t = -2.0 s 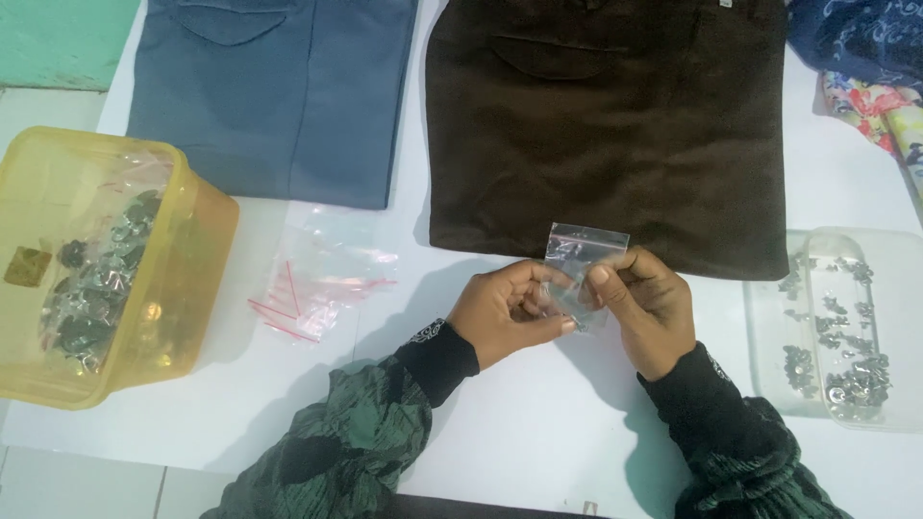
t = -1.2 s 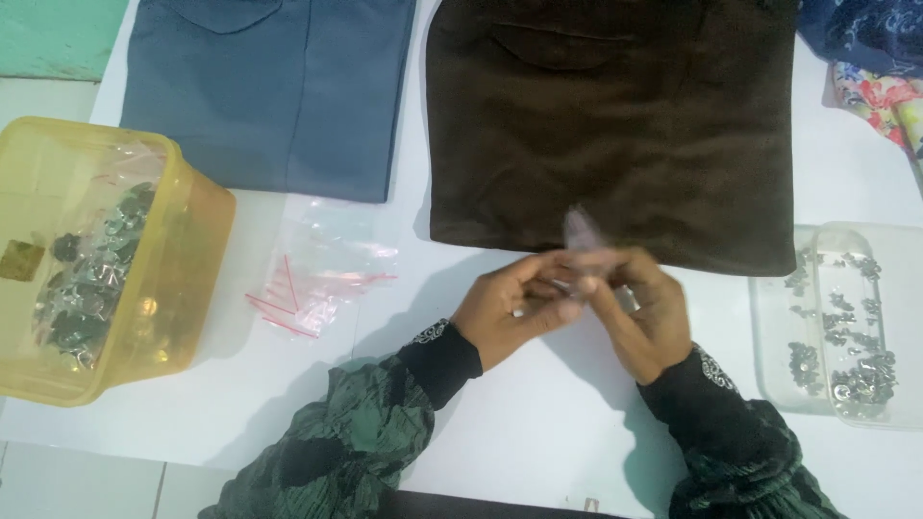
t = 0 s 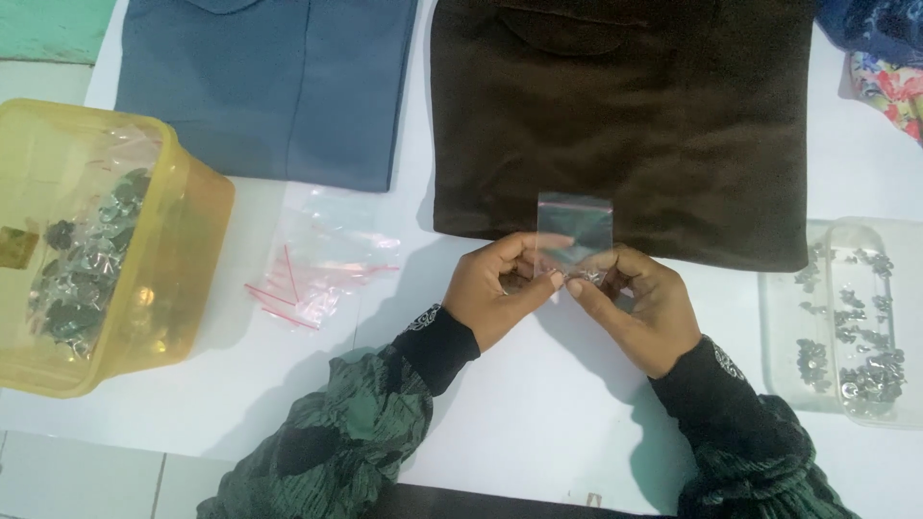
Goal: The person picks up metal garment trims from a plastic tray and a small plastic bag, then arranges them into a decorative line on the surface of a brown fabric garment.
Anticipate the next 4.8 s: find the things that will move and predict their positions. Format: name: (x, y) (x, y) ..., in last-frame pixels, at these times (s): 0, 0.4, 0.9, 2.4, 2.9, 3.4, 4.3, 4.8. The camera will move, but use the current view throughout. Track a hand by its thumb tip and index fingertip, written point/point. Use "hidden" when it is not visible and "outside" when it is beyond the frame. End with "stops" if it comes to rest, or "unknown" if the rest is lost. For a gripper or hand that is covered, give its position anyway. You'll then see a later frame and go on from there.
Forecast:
small zip bag of metal trims: (574, 239) (578, 239) (568, 230) (563, 245) (561, 247) (564, 252) (576, 257) (577, 258)
left hand: (557, 279)/(561, 246) (560, 276)/(562, 246) (556, 275)/(558, 243) (563, 274)/(566, 259) (553, 265)/(557, 252) (554, 264)/(555, 256) (552, 267)/(551, 229) (562, 284)/(571, 246)
right hand: (569, 286)/(578, 280) (566, 288)/(575, 280) (568, 278)/(573, 283) (578, 273)/(577, 291) (584, 270)/(577, 294) (584, 272)/(574, 286) (593, 272)/(588, 272) (632, 258)/(606, 250)

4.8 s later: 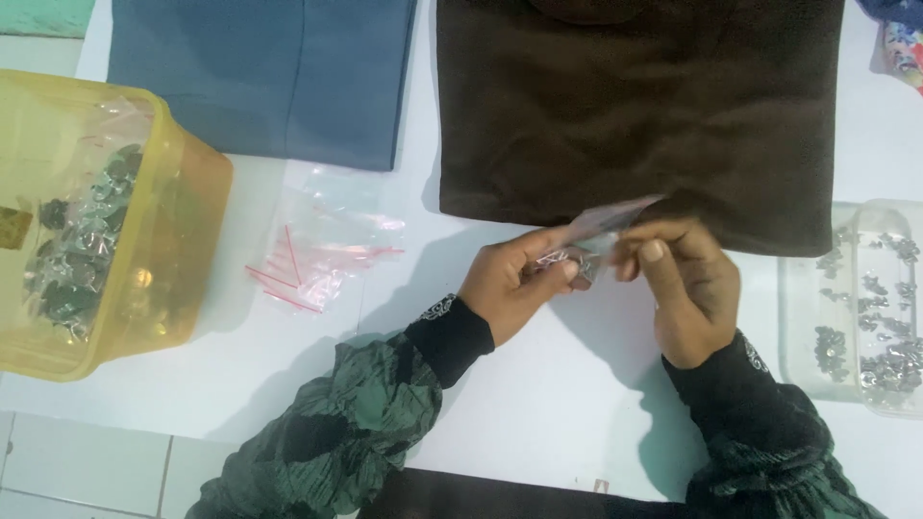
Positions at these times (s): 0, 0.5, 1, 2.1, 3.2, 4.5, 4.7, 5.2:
small zip bag of metal trims: (591, 242) (605, 225) (602, 219) (591, 239) (585, 217) (588, 238) (580, 231) (499, 215)
left hand: (575, 269)/(585, 229) (579, 282)/(586, 241) (580, 271)/(579, 233) (574, 266)/(571, 233) (578, 269)/(576, 232) (561, 240)/(574, 231) (555, 232)/(567, 224) (476, 227)/(489, 210)
right hand: (651, 242)/(623, 234) (623, 243)/(619, 247) (613, 248)/(607, 245) (586, 268)/(600, 255) (589, 269)/(598, 252) (588, 264)/(586, 262) (580, 268)/(583, 261) (550, 270)/(551, 254)

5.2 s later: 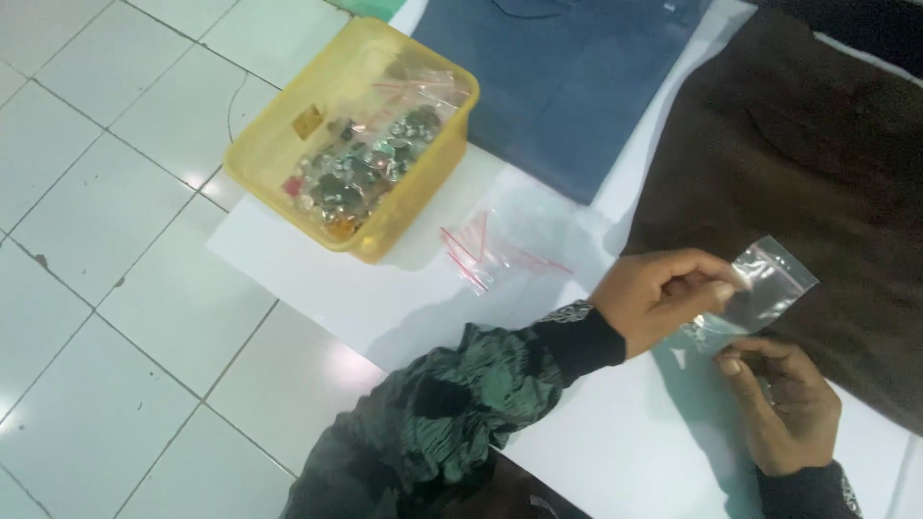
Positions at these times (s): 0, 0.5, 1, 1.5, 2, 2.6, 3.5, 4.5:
small zip bag of metal trims: (750, 294) (481, 172) hidden hidden hidden hidden hidden hidden
bunch of small silver metal trims: hidden hidden hidden hidden hidden hidden outside (875, 467)
left hand: (723, 294)/(739, 286) (453, 179)/(453, 159) (470, 226)/(455, 161) (754, 449)/(785, 404) outside outside outside (757, 452)/(803, 394)
right hand: (727, 361)/(732, 349) (503, 210)/(529, 155) (548, 295)/(541, 271) (705, 441)/(716, 432) outside outside outside (837, 468)/(832, 432)

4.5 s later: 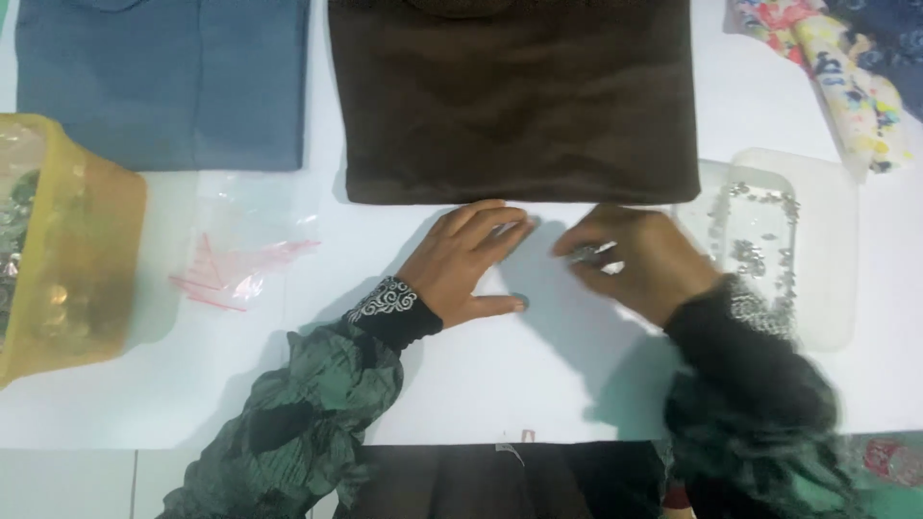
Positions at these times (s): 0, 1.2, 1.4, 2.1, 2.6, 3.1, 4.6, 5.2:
bunch of small silver metal trims: (594, 257) (504, 265) (495, 273) (486, 266) (488, 271) (495, 270) (479, 264) (476, 262)
left hand: (523, 303)/(529, 230) (501, 286)/(499, 257) (506, 288)/(493, 269) (496, 282)/(498, 248) (502, 267)/(499, 267) (490, 258)/(483, 271) (499, 270)/(492, 252) (490, 258)/(493, 252)
right hand: (574, 277)/(555, 250) (530, 273)/(516, 242) (514, 277)/(504, 265) (516, 266)/(498, 258) (519, 277)/(511, 268) (527, 261)/(514, 256) (544, 260)/(539, 261) (537, 260)/(534, 245)

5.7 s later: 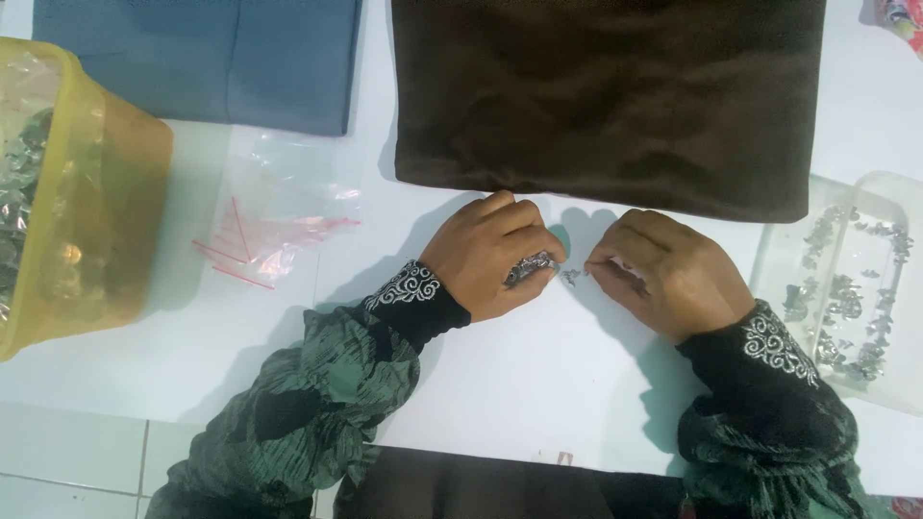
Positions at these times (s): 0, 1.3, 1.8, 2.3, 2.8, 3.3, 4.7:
left hand: (550, 265)/(553, 259) (552, 264)/(553, 259) (552, 268)/(554, 259) (549, 266)/(548, 261) (548, 265)/(547, 261) (544, 289)/(547, 244) (535, 290)/(525, 255)
right hand: (593, 259)/(598, 262) (589, 287)/(594, 276) (589, 277)/(584, 264) (567, 285)/(560, 275) (599, 252)/(597, 251) (566, 282)/(568, 269) (553, 275)/(557, 267)

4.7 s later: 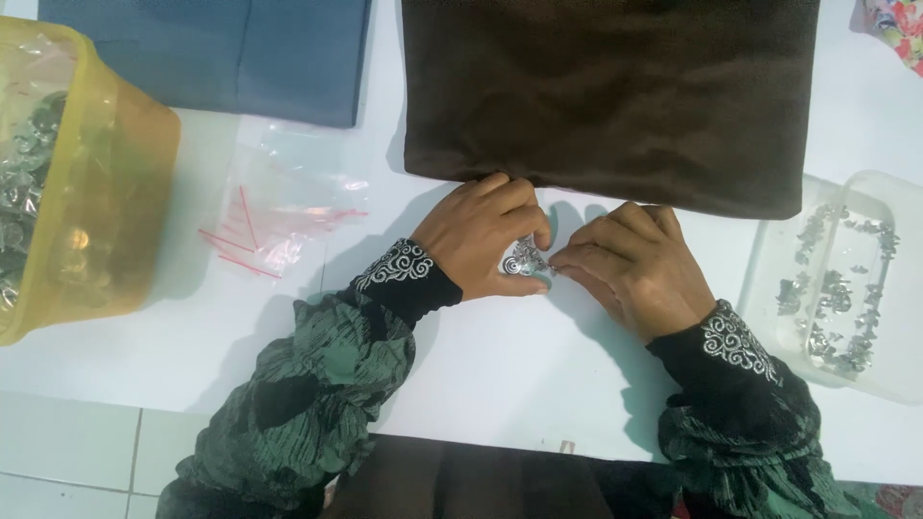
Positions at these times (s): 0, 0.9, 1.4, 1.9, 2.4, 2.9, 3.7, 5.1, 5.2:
right hand: (560, 267)/(565, 259) (573, 252)/(575, 249) (581, 274)/(569, 252) (596, 261)/(595, 253) (556, 272)/(556, 258) (568, 268)/(570, 248) (569, 262)/(576, 258) (551, 272)/(560, 270) (561, 266)/(569, 267)

